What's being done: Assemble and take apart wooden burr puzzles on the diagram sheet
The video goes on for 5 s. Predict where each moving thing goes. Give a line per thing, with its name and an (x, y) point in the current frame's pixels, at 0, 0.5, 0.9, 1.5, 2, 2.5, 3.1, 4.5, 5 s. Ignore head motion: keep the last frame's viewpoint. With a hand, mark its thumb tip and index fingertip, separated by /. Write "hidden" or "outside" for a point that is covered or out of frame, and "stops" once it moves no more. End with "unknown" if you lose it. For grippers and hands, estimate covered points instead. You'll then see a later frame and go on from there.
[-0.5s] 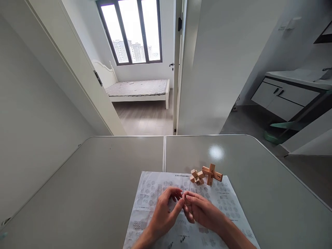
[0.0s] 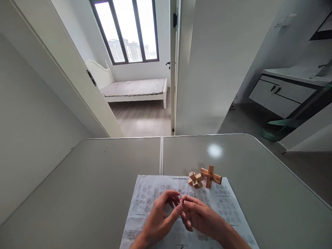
flat wooden piece with rounded neck: (209, 182) (209, 182) (209, 182) (209, 182) (209, 182) (209, 182) (209, 182) (209, 182) (208, 175)
left hand: (181, 206)/(181, 198) (165, 176)/(167, 170) (168, 180)/(171, 168) (168, 179)/(172, 165) (168, 180)/(172, 164) unknown
right hand: (184, 201)/(183, 207) (183, 200)/(182, 207) (182, 199)/(182, 206) (182, 197)/(182, 206) (182, 197)/(181, 206) (182, 197)/(181, 206) (181, 197)/(181, 206) (212, 178)/(210, 190) (215, 178)/(203, 174)

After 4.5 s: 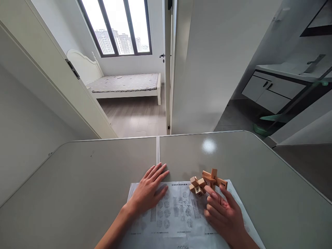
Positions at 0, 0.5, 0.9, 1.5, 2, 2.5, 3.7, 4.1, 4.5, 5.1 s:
flat wooden piece with side notch: (216, 181) (216, 178) (217, 178) (216, 178) (217, 177) (214, 201) (197, 207) (197, 219) (198, 216) (196, 215)
flat wooden piece with closed slot: (213, 178) (214, 174) (215, 173) (215, 173) (215, 173) (210, 197) (194, 212) (195, 225) (198, 221) (198, 221)
flat wooden piece with rounded neck: (212, 185) (212, 180) (212, 182) (211, 182) (220, 183) (214, 207) (199, 219) (201, 225) (203, 221) (202, 218)
left hand: (165, 186)/(171, 172) (165, 186)/(171, 172) (165, 186)/(171, 172) (165, 185)/(171, 172) (165, 186)/(171, 173) (164, 185)/(170, 175) (189, 217)/(195, 192) (192, 243)/(206, 200) (195, 235)/(202, 201) (193, 231)/(200, 199)
right hand: (218, 185)/(216, 199) (221, 185)/(207, 180) (229, 181)/(216, 183) (225, 180)/(222, 186) (220, 182)/(224, 191) (219, 221)/(224, 240) (204, 223)/(206, 245) (208, 222)/(223, 243) (211, 217)/(226, 237) (211, 212)/(207, 235)

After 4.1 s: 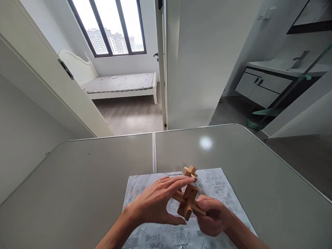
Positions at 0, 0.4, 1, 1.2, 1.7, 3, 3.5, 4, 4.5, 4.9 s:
flat wooden piece with side notch: (188, 201) (190, 199) (188, 198) (182, 195) (177, 201) (178, 196) (179, 195) (182, 195) (183, 196) (186, 196)
flat wooden piece with closed slot: (187, 206) (190, 203) (189, 202) (185, 196) (178, 196) (181, 188) (181, 187) (185, 188) (182, 190) (186, 190)
flat wooden piece with rounded neck: (191, 205) (193, 202) (192, 199) (187, 196) (182, 197) (185, 193) (184, 193) (177, 189) (185, 192) (187, 195)
left hand: (184, 221)/(195, 183) (187, 214)/(192, 183) (185, 211)/(190, 182) (180, 211)/(183, 182) (177, 223)/(174, 186) (185, 198)/(188, 192) (181, 201)/(187, 175) (185, 217)/(184, 176) (189, 224)/(187, 176) (193, 223)/(190, 180)
right hand: (198, 202)/(212, 220) (201, 198)/(214, 215) (200, 194)/(198, 214) (192, 195)/(187, 207) (185, 201)/(182, 205) (186, 196)/(185, 206) (187, 197)/(183, 204) (186, 194)/(185, 208) (185, 196)/(184, 206) (187, 197)/(182, 207)

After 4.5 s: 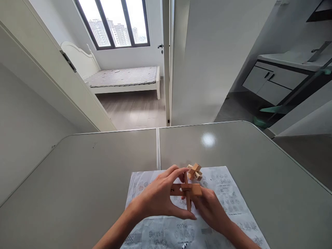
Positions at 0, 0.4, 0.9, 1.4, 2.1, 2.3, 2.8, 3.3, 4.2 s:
flat wooden piece with side notch: (188, 193) (192, 194) (190, 191) (194, 191) (184, 196) (185, 195) (182, 191) (179, 192) (178, 192)
flat wooden piece with closed slot: (187, 187) (191, 187) (189, 185) (195, 188) (181, 196) (181, 195) (185, 185) (180, 184) (180, 184)
flat wooden piece with rounded neck: (190, 190) (192, 192) (192, 188) (198, 189) (189, 195) (190, 194) (179, 186) (182, 189) (181, 189)
left hand: (195, 222)/(193, 173) (198, 221)/(196, 177) (195, 218)/(191, 167) (183, 182)/(187, 176) (187, 235)/(189, 176) (189, 221)/(192, 178) (183, 212)/(182, 178) (177, 212)/(178, 183) (177, 212)/(179, 180)
right hand: (190, 193)/(188, 203) (192, 195)/(186, 203) (192, 192)/(187, 198) (197, 191)/(195, 202) (195, 193)/(186, 190) (195, 193)/(187, 190) (192, 190)/(187, 189) (189, 193)/(184, 192) (189, 192)/(185, 193)

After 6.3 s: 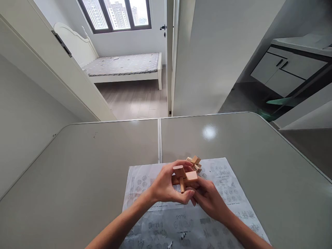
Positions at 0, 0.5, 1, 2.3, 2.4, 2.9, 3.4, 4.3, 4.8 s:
flat wooden piece with side notch: (182, 184) (182, 181) (183, 179) (182, 174) (182, 174) (183, 177) (178, 168) (137, 177) (135, 176)
flat wooden piece with closed slot: (179, 172) (176, 166) (177, 166) (177, 167) (177, 167) (187, 174) (170, 189) (171, 180) (171, 180)
flat wooden piece with rounded neck: (189, 178) (189, 171) (190, 173) (188, 171) (188, 170) (177, 173) (181, 191) (176, 183) (176, 183)
left hand: (192, 195)/(194, 169) (184, 163)/(192, 167) (188, 164)/(195, 166) (192, 193)/(191, 161) (192, 193)/(192, 160) (193, 201)/(193, 161) (187, 191)/(186, 151) (147, 183)/(134, 166) (146, 180)/(133, 166)
right hand: (188, 186)/(191, 195) (190, 183)/(193, 190) (191, 183)/(194, 190) (193, 184)/(193, 188) (193, 183)/(193, 187) (186, 188)/(191, 197) (184, 196)/(185, 202) (185, 191)/(185, 199) (185, 192)/(185, 198)

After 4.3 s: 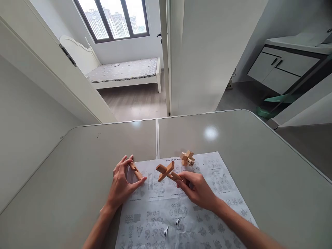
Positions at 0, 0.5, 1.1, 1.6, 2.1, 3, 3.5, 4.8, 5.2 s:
flat wooden piece with closed slot: (166, 172) (166, 171) (163, 175) (164, 180) (162, 187) (156, 187) (156, 182) (111, 183) (120, 185)
flat wooden piece with rounded neck: (170, 174) (170, 174) (168, 177) (169, 181) (167, 185) (168, 188) (167, 185) (149, 175) (141, 169)
left hand: (145, 176)/(134, 161) (144, 174)/(133, 162) (140, 177)/(141, 167) (151, 171)/(163, 173) (150, 179)/(163, 170) (153, 180)/(161, 176) (154, 175)/(162, 170) (111, 179)/(115, 171) (116, 188)/(120, 177)
right hand: (177, 180)/(178, 188) (177, 180)/(178, 187) (174, 182)/(174, 188) (172, 186)/(173, 194) (171, 189)/(170, 194) (171, 191)/(173, 198) (172, 189)/(175, 197) (154, 179)/(160, 189) (145, 173)/(151, 179)

